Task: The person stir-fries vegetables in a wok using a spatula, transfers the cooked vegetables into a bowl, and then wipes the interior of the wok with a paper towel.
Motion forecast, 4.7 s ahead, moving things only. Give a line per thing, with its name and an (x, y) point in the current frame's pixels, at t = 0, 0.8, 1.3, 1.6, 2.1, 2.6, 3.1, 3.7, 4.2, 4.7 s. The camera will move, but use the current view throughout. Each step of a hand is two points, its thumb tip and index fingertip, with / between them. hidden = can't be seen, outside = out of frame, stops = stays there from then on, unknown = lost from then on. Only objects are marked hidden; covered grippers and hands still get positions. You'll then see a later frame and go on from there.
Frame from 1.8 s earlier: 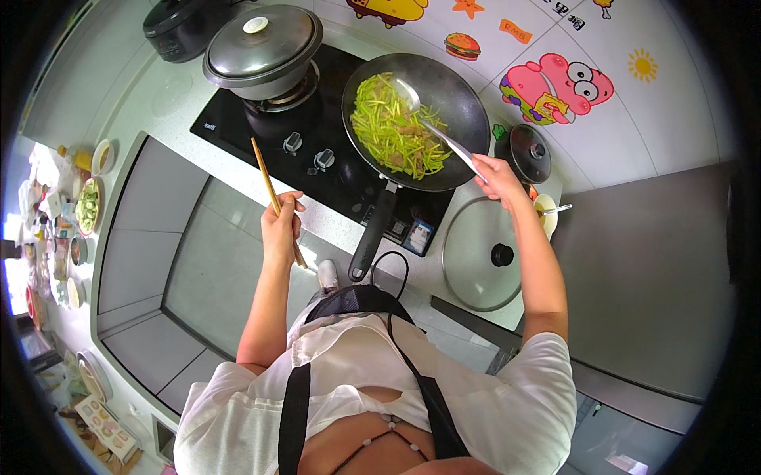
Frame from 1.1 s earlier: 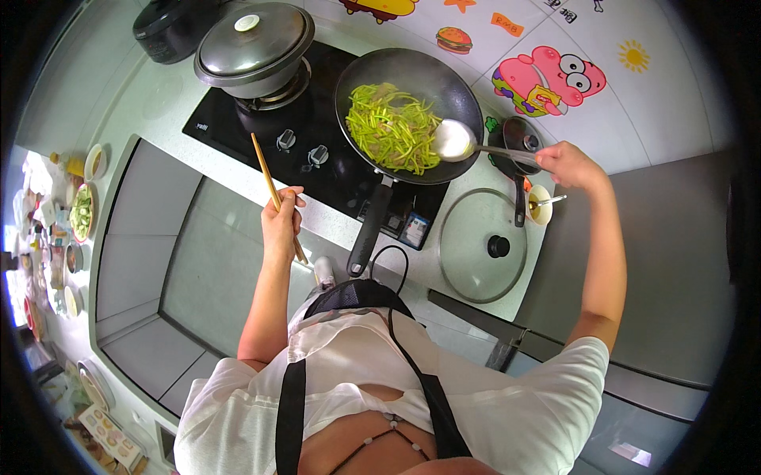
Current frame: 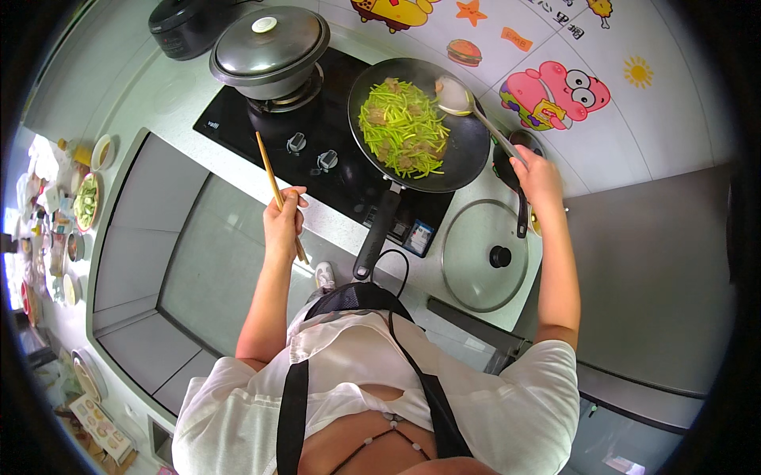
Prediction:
metal spatula: (485, 123) (481, 154) (474, 157) (488, 124) (439, 152) (465, 167) (462, 188) stops
pair of wooden chopsticks: (279, 198) (291, 200) (278, 212) (272, 213) (274, 211) (290, 199) (299, 198) (252, 314) (197, 381) (162, 421)
glass lid with black knob: (485, 255) (485, 255) (485, 255) (485, 255) (485, 255) (485, 255) (485, 255) (479, 250) (458, 285) (311, 263)
left hand: (293, 191)/(303, 191) (304, 194)/(314, 194) (291, 202)/(301, 203) (286, 204)/(296, 204) (289, 203)/(300, 202) (306, 194)/(316, 194) (317, 191)/(326, 193) (262, 305)/(268, 300) (199, 377)/(203, 370) (158, 416)/(158, 410)
right hand: (513, 159)/(516, 147) (543, 200)/(538, 182) (520, 188)/(519, 175) (533, 162)/(529, 151) (497, 185)/(489, 169) (479, 216)/(486, 201) (489, 269)/(498, 264) (487, 248)/(498, 238) (464, 282)/(475, 271) (309, 259)/(316, 248)

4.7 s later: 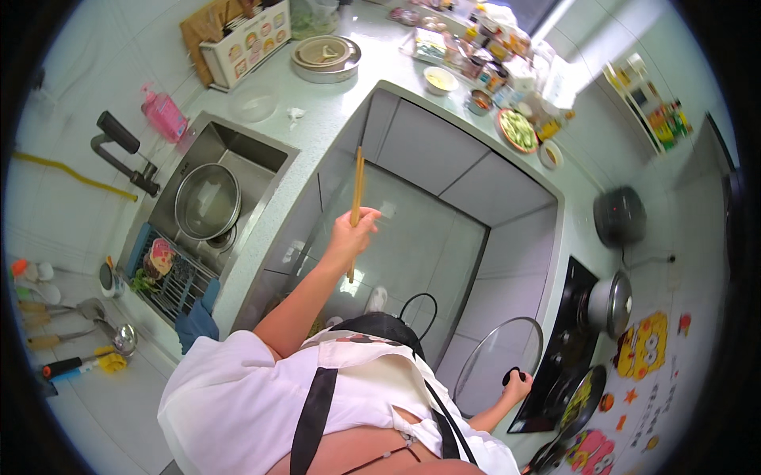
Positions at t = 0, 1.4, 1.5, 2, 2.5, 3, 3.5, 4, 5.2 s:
pair of wooden chopsticks: (356, 214) (291, 86) (295, 83) (303, 86) (311, 53) (392, 37) (517, 127) (552, 194) (555, 155)
glass lid with black knob: (499, 368) (389, 56) (385, 54) (366, 57) (366, 51) stops
stacked beige colander and metal basin: (326, 57) (325, 57) (333, 56) (361, 47) stops
left hand: (371, 216)/(377, 216) (289, 78)/(288, 80) (299, 76)/(299, 79) (305, 83)/(307, 84) (316, 54)/(318, 56) (398, 42)/(402, 45) (521, 139)/(519, 144) (543, 205)/(545, 201) (542, 160)/(550, 155)
right hand: (515, 372)/(520, 374) (400, 43)/(395, 35) (396, 42)/(390, 34) (372, 47)/(365, 40) (382, 42)/(382, 33) (476, 87)/(476, 88) (552, 227)/(549, 227) (545, 294)/(543, 294) (571, 232)/(572, 232)

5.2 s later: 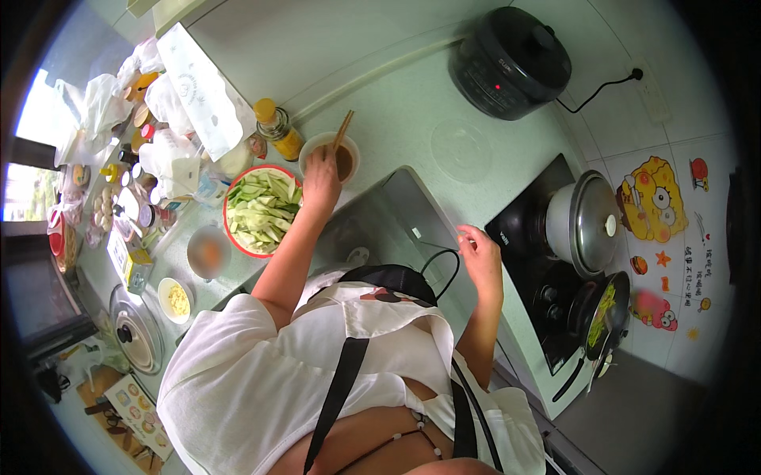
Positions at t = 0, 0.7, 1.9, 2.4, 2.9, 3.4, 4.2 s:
pull-out dish drawer: hidden hidden (513, 369) (511, 365) (501, 368) (482, 390) (471, 397)
left hand: (330, 168)/(329, 143) (473, 278)/(476, 272) (509, 363)/(510, 359) (473, 402)/(472, 397) (460, 423)/(459, 417) (468, 425)/(468, 418) (479, 425)/(478, 419)
right hand: (461, 239)/(462, 228) (509, 324)/(502, 322) (524, 376)/(524, 371) (523, 375)/(532, 365) (509, 385)/(510, 378) (489, 411)/(482, 412) (518, 384)/(514, 386)

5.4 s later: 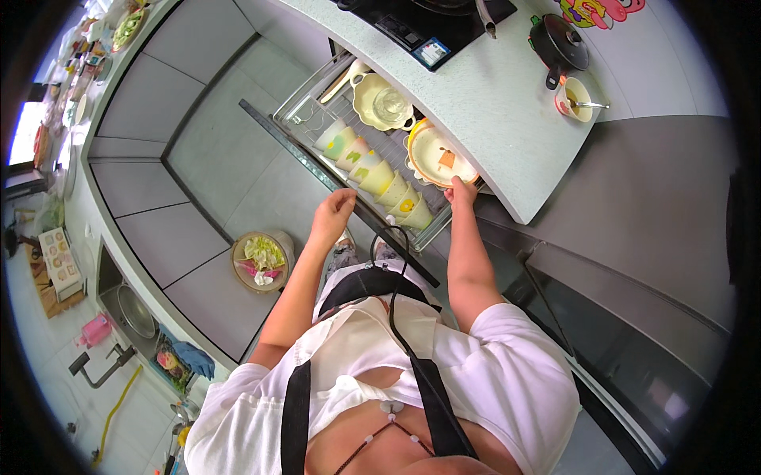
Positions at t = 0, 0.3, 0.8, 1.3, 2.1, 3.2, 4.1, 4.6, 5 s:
cream plate with orange rim: (442, 156) (439, 169) (386, 160) (440, 162) (441, 151) stops
pale yellow scalloped bowl with handles: (382, 102) (382, 102) (382, 102) (382, 102) (382, 102) (387, 108) (358, 100) (332, 104) (290, 91)
small clear glass bowl: (390, 107) (390, 107) (390, 107) (390, 107) (390, 107) (398, 114) (369, 113) (387, 126) (389, 131)
left hand: (351, 202)/(353, 195) (356, 192)/(358, 184) (343, 167)/(352, 166) (317, 191)/(323, 187) (316, 157)/(323, 153) (370, 116)/(368, 111) (335, 107)/(333, 107) (309, 111)/(310, 110) (268, 115)/(277, 103)
right hand: (451, 174)/(454, 178) (452, 190)/(450, 190) (423, 179)/(419, 176) (447, 185)/(444, 185) (437, 178)/(432, 180) (397, 127)/(391, 123) (377, 132)/(375, 135) (401, 143)/(393, 144) (398, 146)/(390, 147)

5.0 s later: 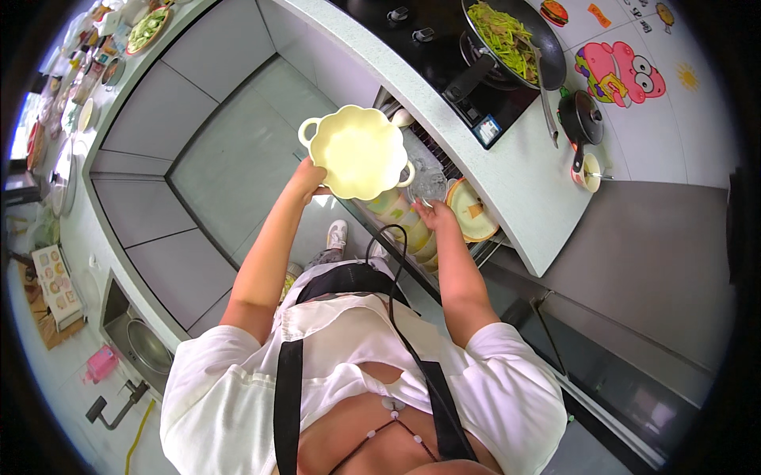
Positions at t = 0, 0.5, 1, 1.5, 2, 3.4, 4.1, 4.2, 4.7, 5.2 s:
pale yellow scalloped bowl with handles: (358, 152) (326, 163) (338, 159) (385, 155) (381, 145) (105, 300) (106, 342) (102, 344) (169, 210) (383, 133)
small clear glass bowl: (426, 186) (416, 166) (417, 164) hidden hidden hidden hidden hidden hidden hidden
left hand: (328, 171)/(334, 157) (300, 198)/(300, 183) (314, 195)/(313, 182) (349, 185)/(355, 168) (346, 180)/(353, 164) (145, 317)/(142, 315) (147, 359)/(143, 354) (142, 368)/(139, 361) (136, 262)/(149, 264) (316, 109)/(322, 123)
right hand: (431, 200)/(422, 200) (414, 178)/(412, 179) (417, 184)/(416, 181) (470, 177)/(451, 177) (463, 157)/(450, 170) (69, 285)/(77, 289) (72, 317)/(82, 323) (68, 308)/(77, 314) (208, 133)/(204, 139) (447, 135)/(437, 134)

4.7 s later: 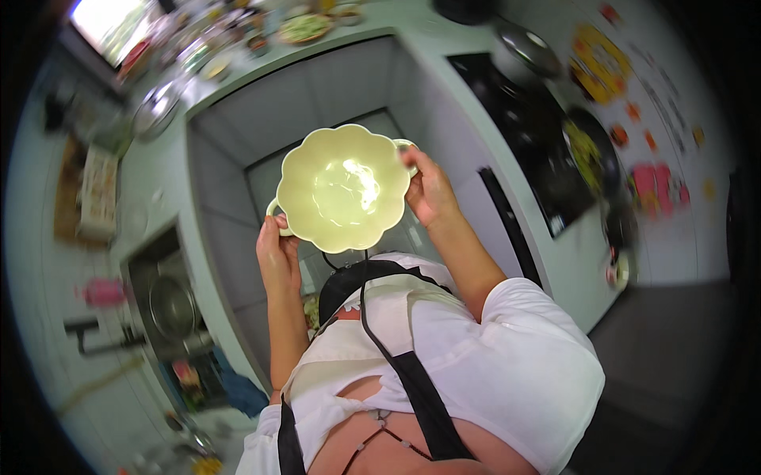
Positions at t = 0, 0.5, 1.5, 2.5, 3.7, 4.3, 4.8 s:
metal spatula: (600, 206) (600, 206) (600, 206) (600, 206) (609, 190) (632, 186) (596, 174)
pale yellow scalloped bowl with handles: (342, 189) (496, 208) (572, 267) (545, 232) (504, 134) (515, 123) (519, 116)
left hand: (267, 216)/(282, 225) (459, 172)/(461, 184) (562, 239)/(557, 242) (528, 232)/(529, 225) (484, 147)/(486, 148) (495, 126)/(497, 130) (497, 119)/(499, 124)
right hand: (412, 150)/(404, 153) (532, 223)/(526, 220) (592, 288)/(588, 290) (576, 224)/(570, 224) (606, 232)/(616, 218) (650, 198)/(648, 203) (605, 198)/(603, 196)

